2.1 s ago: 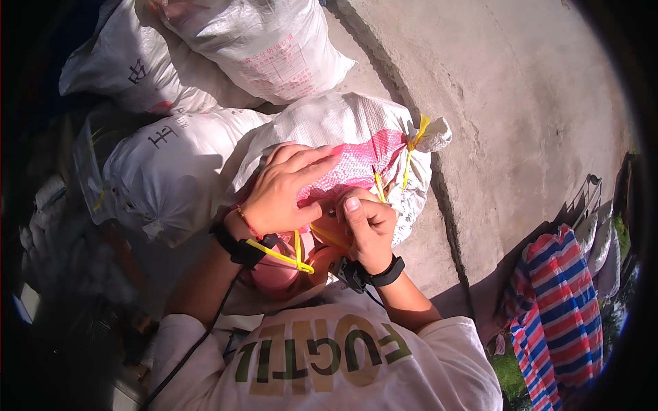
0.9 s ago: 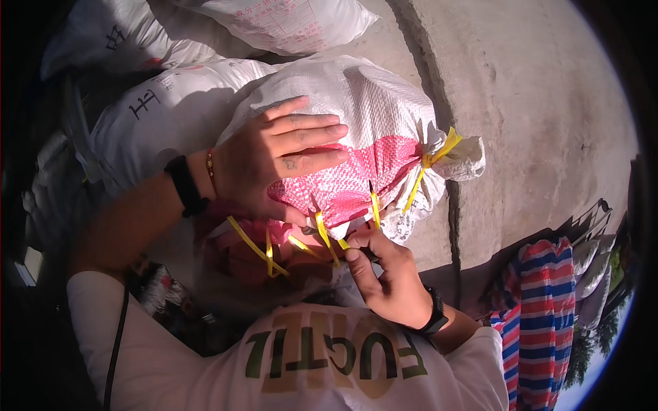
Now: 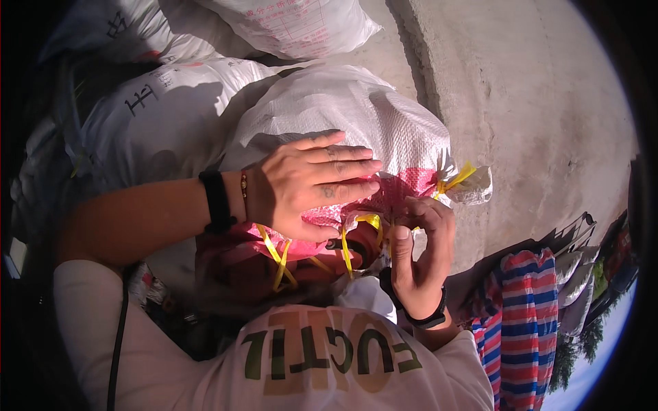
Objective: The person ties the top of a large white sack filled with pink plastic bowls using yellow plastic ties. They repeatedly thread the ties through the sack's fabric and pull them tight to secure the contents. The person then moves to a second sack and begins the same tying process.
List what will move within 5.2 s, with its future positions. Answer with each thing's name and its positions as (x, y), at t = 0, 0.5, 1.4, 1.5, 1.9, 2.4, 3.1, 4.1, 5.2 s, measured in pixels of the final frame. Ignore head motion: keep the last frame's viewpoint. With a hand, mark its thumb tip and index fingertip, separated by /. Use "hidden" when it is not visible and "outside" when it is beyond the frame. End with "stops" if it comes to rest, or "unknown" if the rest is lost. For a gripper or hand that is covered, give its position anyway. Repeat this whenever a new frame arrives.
white woven sack with pink stripe: (355, 144) (360, 190) (343, 209) (340, 209) (336, 225) (326, 229) (326, 229) (326, 228) (294, 231)
yellow plastic tie: (347, 247) (349, 228) (323, 278) (320, 280) (326, 276) (315, 256) (305, 273) (244, 290) (307, 359)
left hand: (332, 228)/(375, 187) (332, 204)/(381, 176) (327, 189)/(372, 158) (326, 190)/(371, 158) (312, 221)/(301, 186) (278, 246)/(261, 236) (192, 265)/(212, 279) (187, 363)/(208, 379) (298, 408)/(307, 400)
right hand: (402, 226)/(409, 217) (345, 238)/(333, 237) (381, 250)/(355, 273) (378, 260)/(352, 283) (390, 286)/(360, 279) (374, 282)/(356, 278) (362, 283)/(360, 274) (294, 266)/(294, 252) (287, 233)/(286, 224)

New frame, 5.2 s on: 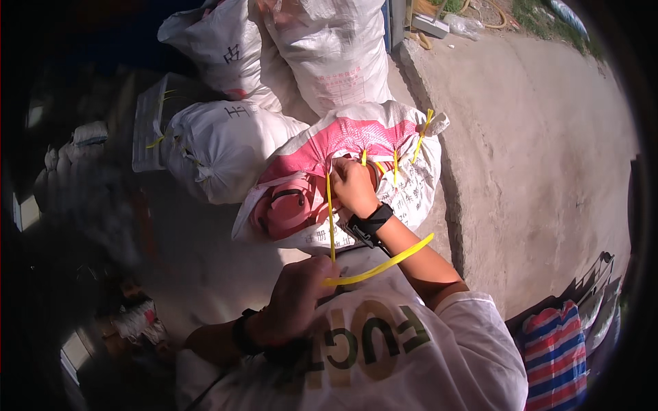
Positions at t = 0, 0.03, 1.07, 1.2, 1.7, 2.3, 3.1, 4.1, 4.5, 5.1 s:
white woven sack with pink stripe: (339, 164) (339, 164) (333, 178) (333, 178) (333, 178) (333, 178) (333, 178) (342, 184) (343, 182) (345, 173)
long metal sack needle: hidden hidden (323, 292) (325, 287) (312, 294) (306, 292) (438, 226) (335, 232) (330, 226) (322, 211)
yellow plastic tie: (333, 267) (331, 266) (342, 239) (345, 222) (359, 226) (310, 213) (349, 274) (366, 216) (366, 213) (355, 202)
left hand: (324, 258)/(329, 288) (321, 256)/(326, 287) (316, 222)/(317, 259) (316, 209)/(309, 243) (326, 222)/(337, 239) (328, 239)/(342, 248) (314, 259)/(320, 273) (336, 257)/(330, 247) (329, 217)/(330, 222) (305, 193)/(309, 163)
right hand: (333, 171)/(333, 169) (335, 175)/(335, 172) (368, 231)/(368, 219) (352, 249)/(347, 251) (334, 267)/(315, 262) (331, 272)/(318, 266) (428, 253)/(409, 254) (348, 261)/(353, 260) (342, 246)/(345, 243) (327, 230)/(321, 222)

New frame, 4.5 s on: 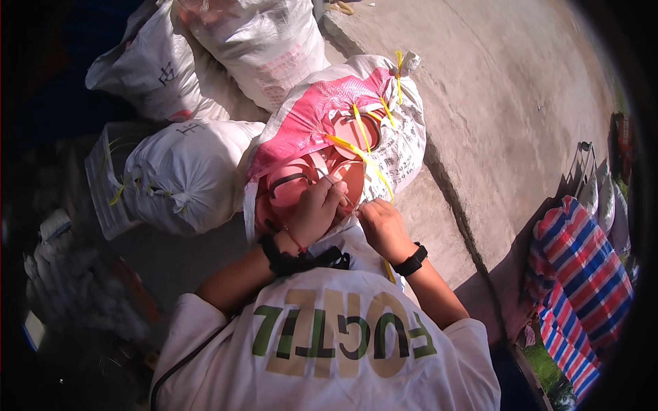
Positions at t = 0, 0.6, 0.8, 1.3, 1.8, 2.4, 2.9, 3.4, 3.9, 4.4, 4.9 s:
white woven sack with pink stripe: (337, 144) (332, 137) (351, 118) (310, 142) (319, 139) (314, 139) (316, 138) (324, 134) (321, 126) (334, 122) (319, 146)
long metal sack needle: (342, 193) (330, 180) (218, 84) (324, 179) (308, 167) (275, 145) (276, 141) (277, 133) (250, 95) (263, 110) (319, 150)
yellow plastic tie: (372, 166) (362, 156) (331, 123) (329, 219) (319, 222) (320, 211) (313, 198) (333, 149) (325, 146) (301, 181) (302, 189)
left hand: (341, 182)/(340, 190) (300, 173)/(292, 141) (311, 177)/(310, 156) (287, 164)/(285, 157) (291, 166)/(288, 158) (308, 227)/(300, 213) (293, 216)/(294, 201) (281, 139)/(283, 140) (254, 108)/(255, 110) (293, 182)/(276, 149) (295, 199)/(296, 184)
right hand: (362, 210)/(364, 206) (343, 198)/(334, 192) (246, 111)/(240, 105) (342, 200)/(338, 199) (310, 177)/(311, 172) (308, 168)/(303, 166) (306, 159)/(299, 159) (301, 169)/(304, 165) (266, 138)/(268, 140) (276, 132)/(270, 139) (325, 183)/(311, 186)

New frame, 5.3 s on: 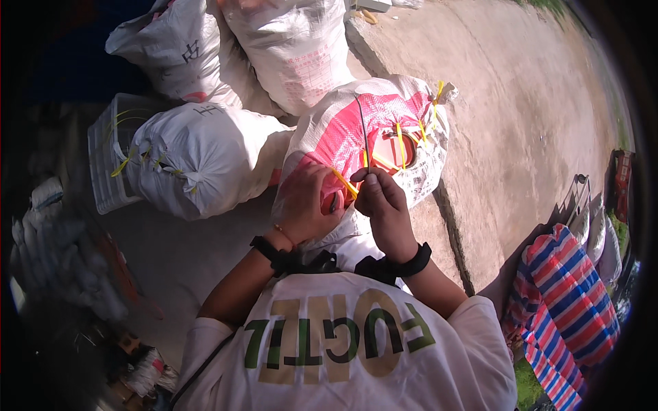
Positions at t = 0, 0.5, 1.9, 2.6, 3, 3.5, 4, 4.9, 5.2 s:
white woven sack with pink stripe: (362, 149) (361, 150) (373, 150) (383, 136) (386, 136) (378, 139) (379, 145) (369, 144) (370, 144)
long metal sack needle: (366, 142) (393, 118) (386, 179) (345, 130) (350, 133) (383, 135) (378, 173) (381, 175) (380, 163)
yellow plastic tie: (345, 182) (350, 175) (364, 181) (350, 192) (356, 191) (362, 175) (365, 195) (360, 179) (359, 167)
left hand: (340, 204)/(330, 167) (341, 205)/(330, 173) (358, 216)/(358, 211) (346, 150)/(350, 157) (352, 151)/(352, 161) (364, 178)/(360, 186) (356, 173)/(365, 162) (343, 164)/(342, 160) (350, 158)/(353, 162)
right hand: (370, 178)/(353, 181) (390, 150)/(374, 159) (385, 205)/(372, 215) (359, 147)/(365, 152) (364, 151)/(370, 158) (376, 154)/(376, 149) (368, 199)/(368, 213) (370, 192)/(364, 198) (367, 173)/(374, 180)

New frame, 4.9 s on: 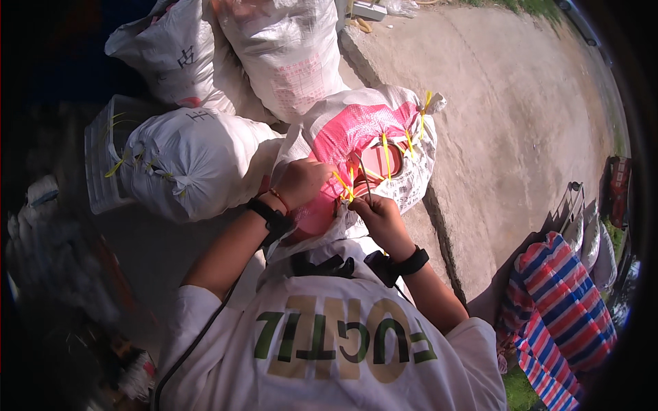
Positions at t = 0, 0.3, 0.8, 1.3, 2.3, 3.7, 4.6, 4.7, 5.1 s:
white woven sack with pink stripe: (356, 154) (357, 155) (356, 149) (345, 152) (342, 152) (347, 166) stops
long metal sack needle: (366, 185) (366, 173) (355, 165) (356, 151) (365, 173) (343, 240) (331, 240) (309, 227) (306, 224)
yellow plastic tie: (345, 189) (345, 177) (344, 189) (352, 191) (354, 195) (349, 213) (345, 216) (345, 215) (338, 216)
left hand: (329, 173)/(329, 169) (337, 168)/(340, 171) (337, 177)/(343, 172) (334, 187)/(343, 180) (343, 190)/(344, 187) (329, 218)/(314, 188) (325, 248)/(319, 245) (315, 241)/(309, 241) (301, 230)/(296, 221)
right hand: (355, 202)/(349, 208) (353, 183)/(360, 190) (356, 186)/(351, 192) (354, 179)/(352, 183) (366, 195)/(363, 191) (367, 248)/(367, 237) (344, 251)/(343, 244) (346, 249)/(345, 243) (338, 253)/(335, 248)

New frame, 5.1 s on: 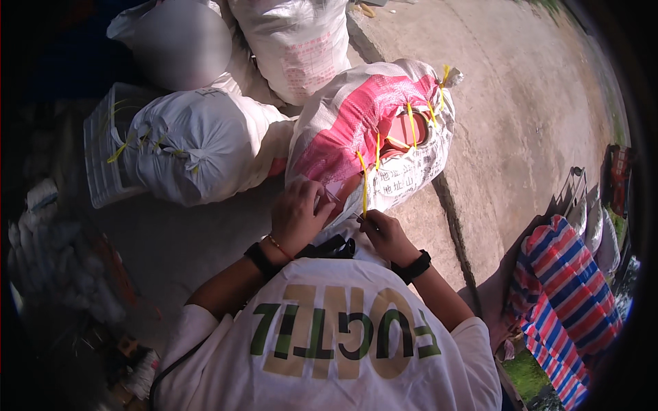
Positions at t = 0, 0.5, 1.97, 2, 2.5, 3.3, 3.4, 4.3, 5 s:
white woven sack with pink stripe: (368, 139) (367, 138) (362, 139) (362, 139) (362, 139) (348, 130) (350, 132) (366, 141) (379, 139)
long metal sack needle: (332, 195) (333, 200) (285, 151) (290, 152) (313, 121) (348, 99) (353, 104) (462, 268) (449, 338)
yellow plastic tie: (364, 187) (363, 185) (347, 187) (345, 187) (353, 162) (328, 168) (322, 171) (314, 143) (303, 145)
left hand: (328, 201)/(323, 191) (317, 196)/(317, 185) (271, 132)/(273, 135) (275, 126)/(275, 127) (283, 145)/(309, 136) (329, 178)/(325, 170) (315, 180)/(313, 171) (316, 183)/(321, 180) (306, 178)/(315, 192)
right hand: (365, 226)/(361, 221) (356, 217)/(353, 219) (415, 186)/(413, 165) (411, 181)/(407, 160) (306, 155)/(302, 151) (334, 123)/(325, 125) (337, 124)/(331, 126) (456, 297)/(441, 284) (411, 168)/(402, 146)

